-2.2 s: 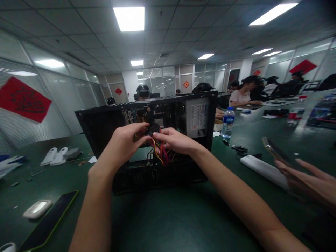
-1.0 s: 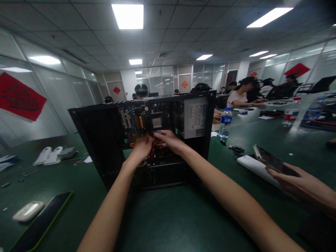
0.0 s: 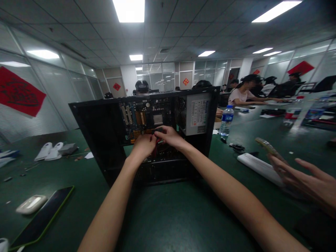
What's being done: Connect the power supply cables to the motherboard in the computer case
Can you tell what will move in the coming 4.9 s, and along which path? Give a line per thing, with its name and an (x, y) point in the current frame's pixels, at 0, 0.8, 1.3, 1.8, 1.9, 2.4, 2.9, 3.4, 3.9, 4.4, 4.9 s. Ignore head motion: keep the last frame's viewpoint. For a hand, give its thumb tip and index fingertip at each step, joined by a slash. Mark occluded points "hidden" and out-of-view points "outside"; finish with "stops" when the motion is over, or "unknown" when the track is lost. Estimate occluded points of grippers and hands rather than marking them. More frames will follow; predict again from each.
multicolored power supply cable bundle: (158, 143) (160, 149) stops
left hand: (154, 135)/(155, 144) (157, 144)/(156, 150) (156, 143)/(157, 147) (158, 142)/(157, 145) (158, 142)/(157, 145) (157, 144)/(156, 152) (157, 143)/(157, 149) (163, 139)/(161, 148) (161, 146)/(159, 153) (161, 145)/(160, 153) (157, 140)/(155, 145)
right hand: (154, 133)/(154, 132) (162, 140)/(161, 140) (163, 139)/(162, 139) (163, 140)/(162, 139) (163, 140)/(163, 139) (163, 138)/(162, 137) (163, 139)/(162, 140) (162, 134)/(160, 133) (165, 140)/(163, 142) (167, 141)/(163, 141) (167, 140)/(166, 141)

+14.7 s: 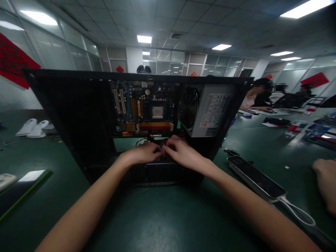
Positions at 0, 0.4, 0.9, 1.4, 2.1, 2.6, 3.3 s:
multicolored power supply cable bundle: (162, 149) (162, 151) (161, 148) (161, 148) (160, 138) (162, 138) (148, 144)
left hand: (162, 154)/(162, 157) (159, 157)/(163, 156) (161, 146)/(165, 148) (163, 155)/(158, 152) (157, 127)/(145, 130) (163, 118)/(157, 122) (135, 163)/(135, 159)
right hand: (164, 147)/(166, 152) (161, 151)/(162, 158) (160, 152)/(163, 158) (163, 150)/(161, 151) (158, 152)/(159, 147) (159, 156)/(156, 153) (156, 151)/(159, 157)

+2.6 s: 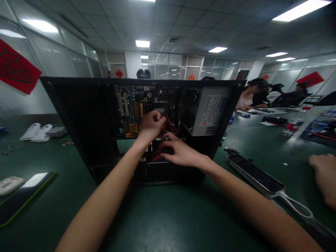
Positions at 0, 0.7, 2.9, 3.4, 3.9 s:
multicolored power supply cable bundle: (164, 137) (151, 144) (157, 152) (156, 143) (158, 145)
left hand: (164, 119)/(159, 122) (139, 161)/(138, 157) (141, 156)/(151, 143) (148, 144)/(157, 127) (146, 140)/(161, 117)

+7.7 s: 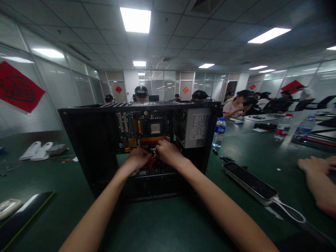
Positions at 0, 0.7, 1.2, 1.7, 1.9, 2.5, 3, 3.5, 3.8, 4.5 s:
left hand: (150, 154)/(146, 163) (151, 154)/(148, 164) (152, 154)/(149, 161) (152, 153)/(150, 159) (152, 153)/(149, 160) (152, 153)/(149, 159) (153, 153)/(150, 159) (152, 150)/(149, 153) stops

